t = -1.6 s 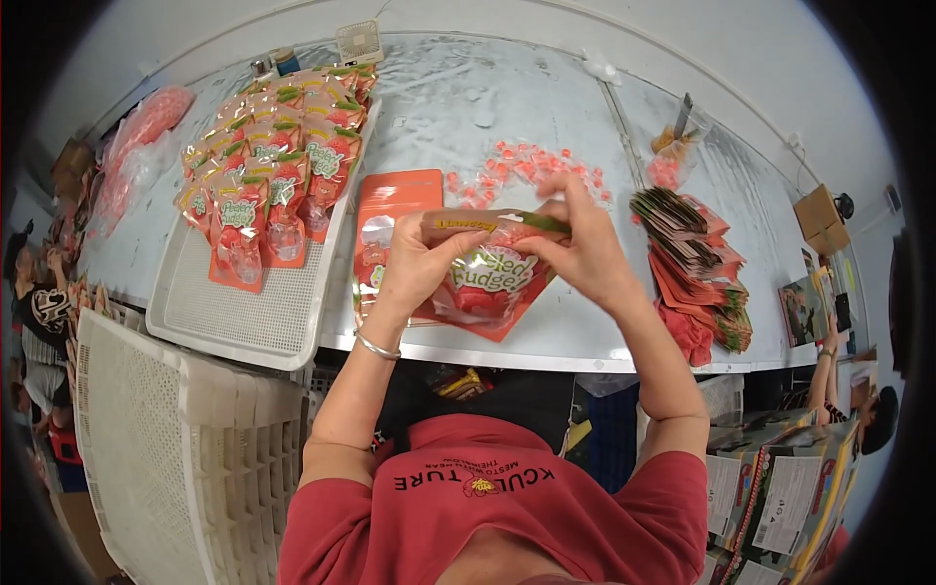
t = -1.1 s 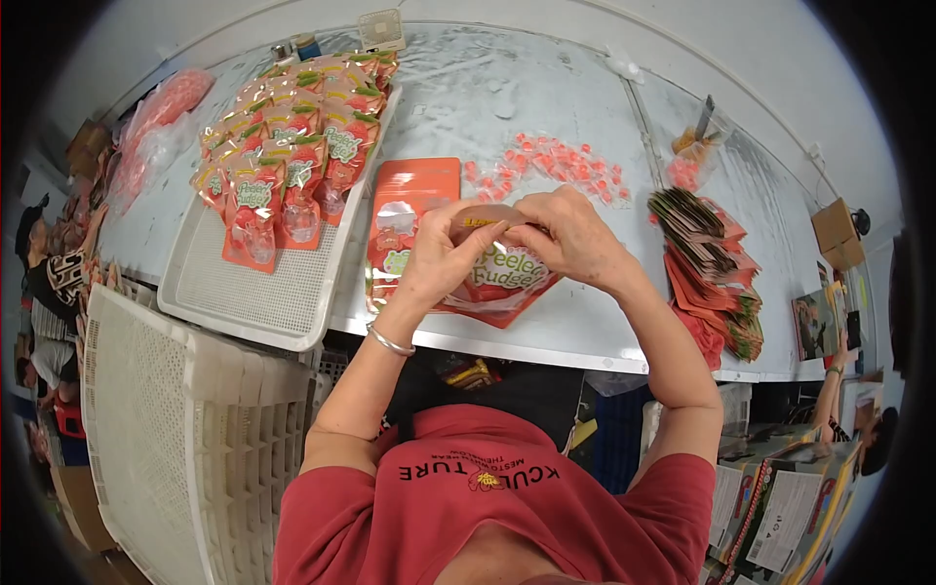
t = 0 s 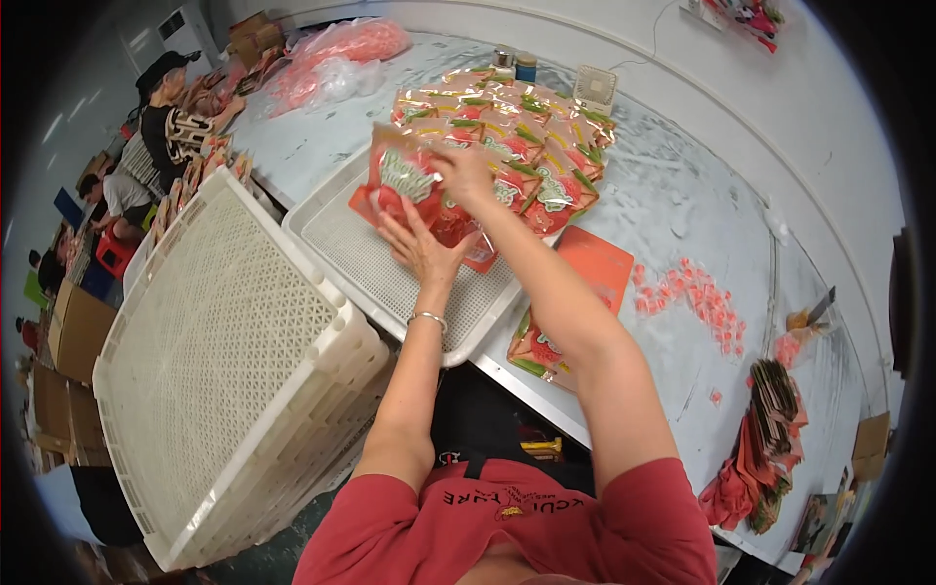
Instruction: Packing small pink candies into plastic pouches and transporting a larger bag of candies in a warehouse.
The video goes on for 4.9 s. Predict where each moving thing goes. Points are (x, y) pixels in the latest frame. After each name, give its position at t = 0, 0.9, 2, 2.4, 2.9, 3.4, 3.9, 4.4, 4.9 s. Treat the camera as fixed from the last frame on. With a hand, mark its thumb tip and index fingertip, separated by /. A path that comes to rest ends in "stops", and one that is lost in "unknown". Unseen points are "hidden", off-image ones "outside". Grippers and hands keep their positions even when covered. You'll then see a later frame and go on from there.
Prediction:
red printed candy pouch: (407, 180) (404, 158) (422, 191) stops
red printed candy pouch: (582, 285) (582, 285) (586, 313) (603, 326) (618, 341) (607, 319) (633, 318) (651, 313) (692, 348)
handful of wrapped pink candies: hidden hidden (699, 361) (699, 361) (692, 353) (668, 384) (638, 382) (617, 358) (673, 366)
left hand: (478, 235)/(403, 198) (456, 208)/(407, 164) (588, 322)/(581, 317) (613, 304)/(611, 301) (624, 322)/(611, 321) (613, 294)/(598, 300) (639, 291)/(624, 300) (661, 287)/(643, 296) (695, 322)/(680, 325)
right hand: (431, 165)/(434, 158) (663, 308)/(678, 294) (602, 364)/(603, 348) (598, 352)/(600, 349) (680, 345)/(687, 338) (714, 374)/(714, 359) (614, 389)/(631, 367) (600, 370)/(607, 353) (673, 362)/(676, 360)

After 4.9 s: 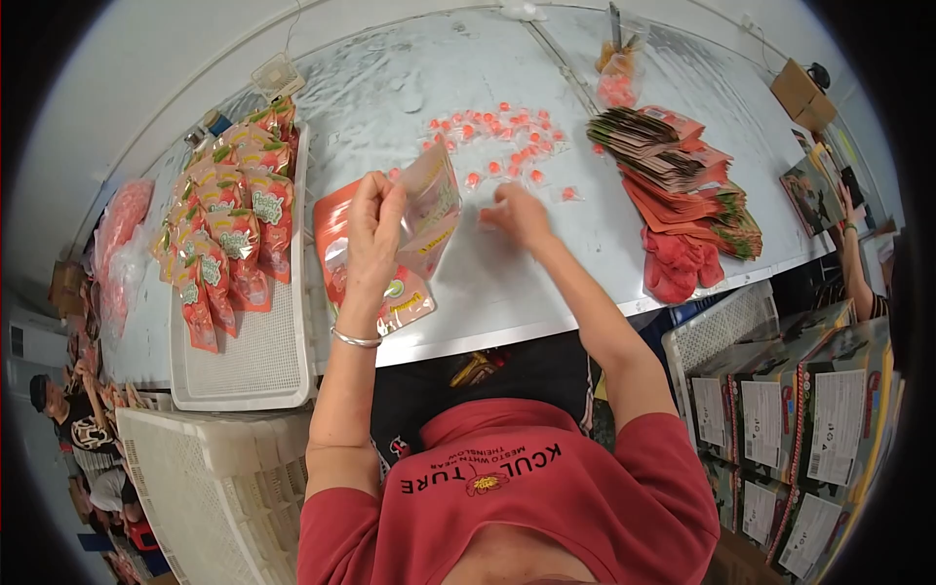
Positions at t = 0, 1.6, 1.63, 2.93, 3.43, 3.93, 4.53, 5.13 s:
red printed candy pouch: (427, 209) (481, 216) (481, 212) (375, 281) (437, 223) (465, 193) (468, 202) (344, 273)
handful of wrapped pink candies: hidden (516, 162) (516, 162) (516, 162) (524, 187) (410, 157) hidden hidden
left hand: (401, 189)/(389, 208) (452, 217)/(444, 225) (445, 216)/(438, 224) (315, 268)/(317, 288) (392, 195)/(395, 209) (440, 143)/(443, 152) (440, 195)/(434, 205) (288, 267)/(294, 284)
right hand: (493, 210)/(496, 206) (476, 310)/(471, 280) (479, 312)/(473, 280) (556, 179)/(548, 170) (522, 181)/(521, 186) (442, 125)/(442, 121) (501, 237)/(484, 236) (403, 149)/(405, 138)

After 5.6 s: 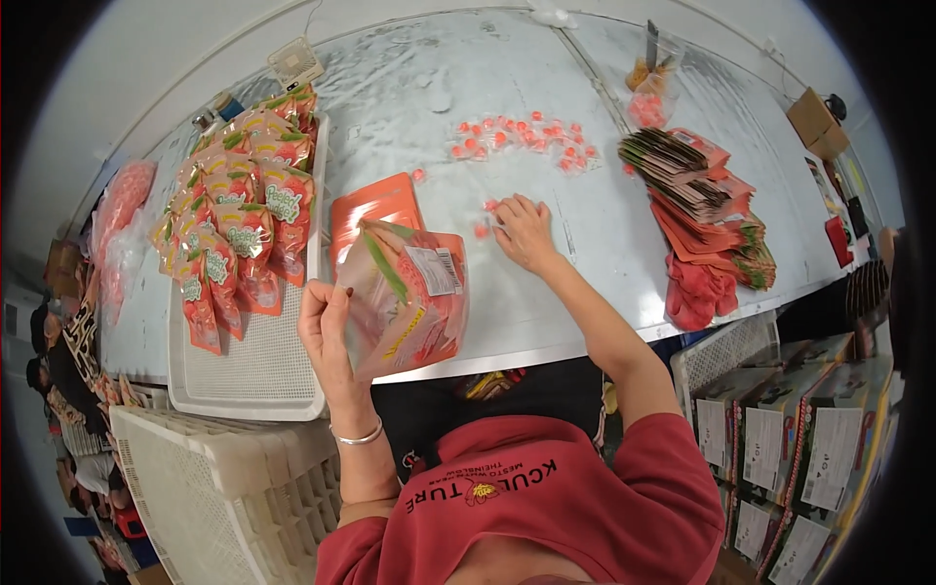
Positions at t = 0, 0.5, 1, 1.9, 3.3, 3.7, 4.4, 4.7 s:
red printed candy pouch: (405, 300) (395, 319) (407, 303) (491, 258) (473, 280) (468, 297) (466, 314) (452, 319)
handful of wrapped pink candies: (491, 218) (507, 236) (518, 234) (498, 204) hidden hidden hidden hidden
left hand: (337, 287)/(341, 309) (318, 307)/(318, 328) (326, 287)/(329, 309) (478, 198)/(473, 213) (461, 221)/(486, 213) (466, 271)/(463, 233) (450, 264)/(455, 251) (407, 274)/(419, 264)
right hand: (497, 226)/(498, 212) (485, 223)/(485, 208) (503, 231)/(503, 208) (505, 225)/(505, 210) (511, 291)/(510, 273) (513, 259)/(522, 250) (474, 268)/(483, 257) (491, 281)/(494, 271)

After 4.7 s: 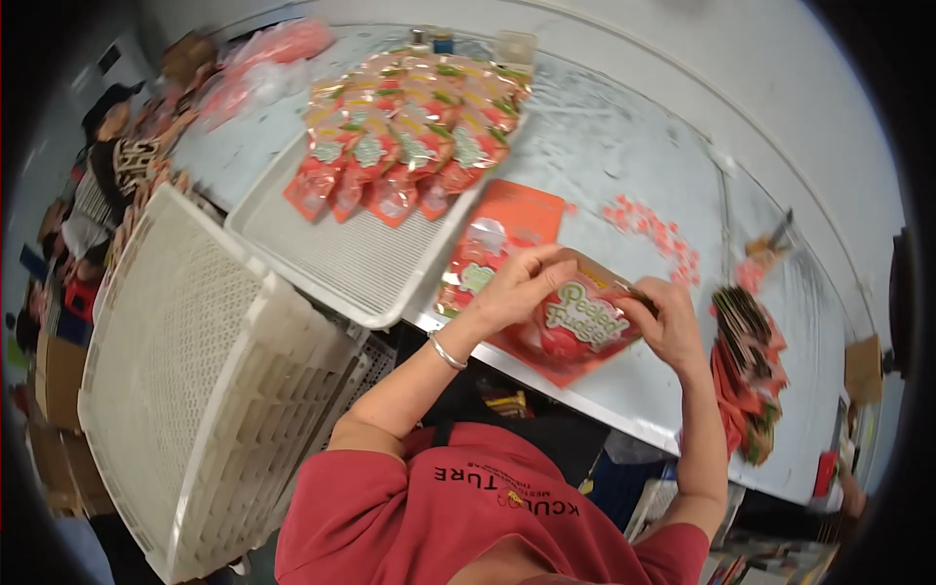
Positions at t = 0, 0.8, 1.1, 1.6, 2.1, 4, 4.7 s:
red printed candy pouch: (575, 317) (407, 175) (418, 167) (423, 194) stops
red printed candy pouch: (494, 246) (494, 246) (494, 246) (494, 246) (509, 260) (518, 256) (520, 278)
handful of wrapped pink candies: hidden hidden (650, 222) (625, 247) (660, 277) (660, 277) (620, 280)
left hand: (573, 264)/(577, 264) (437, 207)/(396, 162) (434, 201)/(396, 160) (478, 304)/(489, 283) (481, 318)/(501, 300) (526, 259)/(522, 261) (539, 264)/(522, 273)
right hand: (620, 308)/(623, 304) (434, 158)/(441, 145) (592, 194)/(611, 181) (605, 254)/(612, 237) (572, 222)/(569, 202) (538, 301)/(540, 296) (590, 268)/(604, 256)

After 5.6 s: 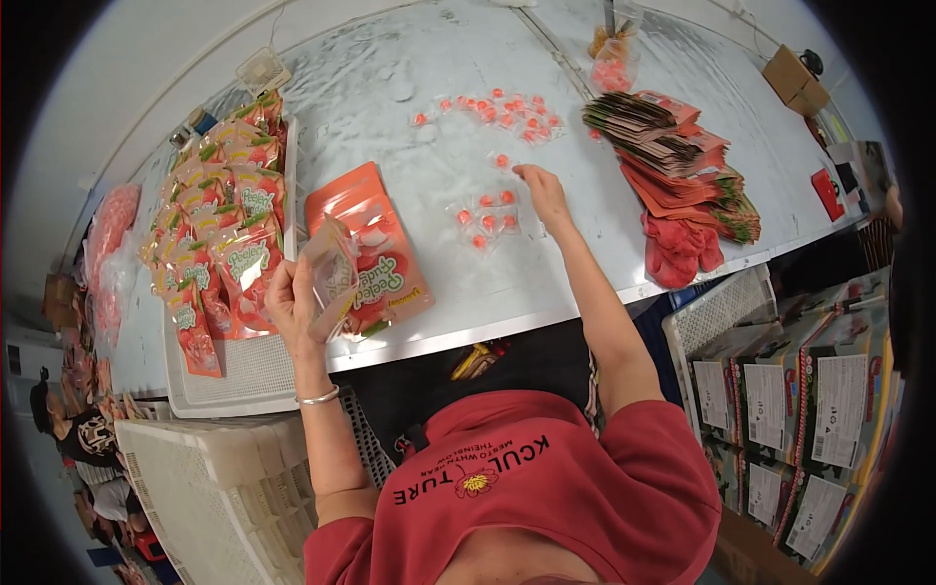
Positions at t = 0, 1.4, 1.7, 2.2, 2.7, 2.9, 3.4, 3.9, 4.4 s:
red printed candy pouch: (333, 275) (464, 182) (466, 193) (410, 248) (412, 267) (428, 275) (422, 288) stops
handful of wrapped pink candies: hidden hidden hidden (528, 136) (520, 179) stops
left hand: (304, 257)/(310, 283) (457, 151)/(452, 166) (413, 155)/(406, 176) (362, 210)/(358, 237) (356, 237)/(360, 261) (360, 239)/(366, 267) (350, 253)/(347, 285) (353, 248)/(354, 277) (355, 253)/(358, 275)
right hand: (521, 174)/(514, 169) (471, 240)/(470, 185) (527, 145)/(511, 142) (541, 139)/(541, 131) (547, 150)/(550, 137) (594, 149)/(593, 147) (593, 140)/(594, 133) (593, 138)/(594, 137) (572, 140)/(570, 133)

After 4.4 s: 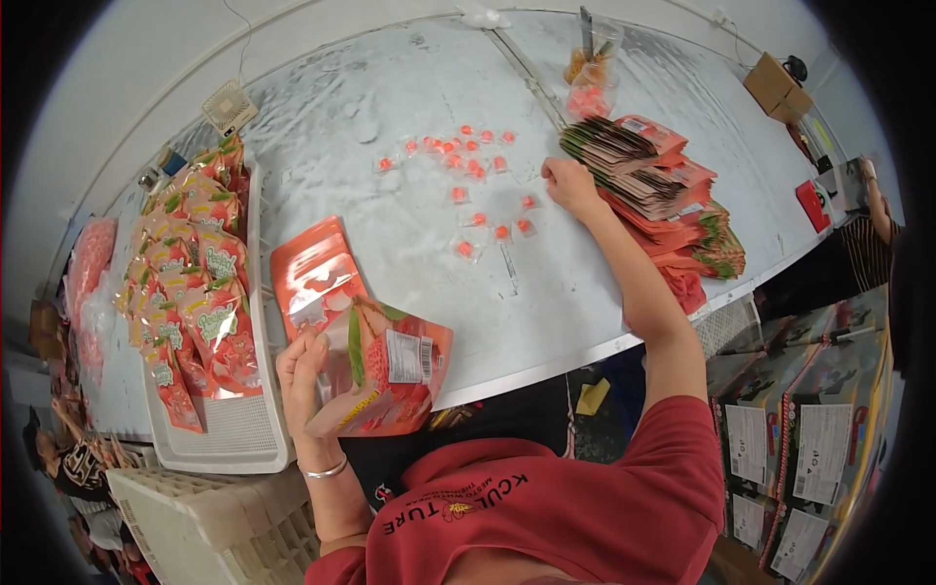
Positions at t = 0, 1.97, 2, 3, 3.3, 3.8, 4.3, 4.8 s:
red printed candy pouch: (380, 370) (436, 300) (435, 301) (432, 304) (383, 302) (373, 340) (363, 368) (373, 381)
handful of wrapped pink candies: (493, 224) (416, 223) (416, 223) hidden hidden hidden hidden hidden
handful of wrapped pink candies: hidden hidden hidden hidden hidden (471, 216) (482, 232) (482, 232)
left hand: (316, 339)/(322, 360) (402, 229)/(404, 250) (400, 228)/(404, 249) (398, 256)/(391, 284) (349, 269)/(353, 293) (329, 309)/(329, 339) (312, 337)/(316, 364) (308, 351)/(316, 376)
right hand: (551, 180)/(549, 171) (421, 203)/(420, 197) (415, 226)/(415, 214) (448, 361)/(441, 315) (451, 220)/(433, 216) (460, 215)/(462, 206) (507, 195)/(499, 187) (503, 187)/(504, 176)

